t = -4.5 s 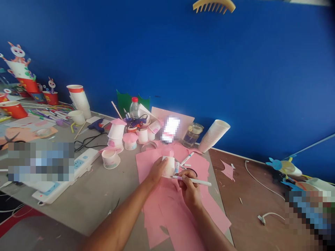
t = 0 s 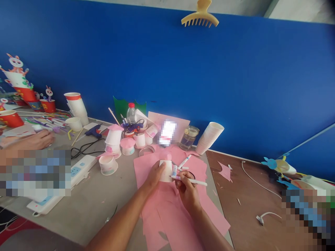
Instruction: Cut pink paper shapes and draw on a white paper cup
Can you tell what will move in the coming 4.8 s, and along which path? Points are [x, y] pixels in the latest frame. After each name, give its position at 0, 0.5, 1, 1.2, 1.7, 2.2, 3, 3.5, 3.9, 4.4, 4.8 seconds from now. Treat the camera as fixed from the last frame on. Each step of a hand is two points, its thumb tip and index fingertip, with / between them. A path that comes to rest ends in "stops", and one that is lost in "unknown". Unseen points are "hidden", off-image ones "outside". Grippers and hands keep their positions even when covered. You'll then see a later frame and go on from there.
right hand: [181, 174]/[180, 180] [180, 175]/[178, 180] [178, 177]/[177, 182] [178, 177]/[176, 182] [177, 179]/[176, 182] [176, 179]/[176, 182] [175, 179]/[175, 184] [174, 180]/[173, 184] [178, 177]/[177, 182] [175, 180]/[175, 184] [176, 180]/[176, 184]

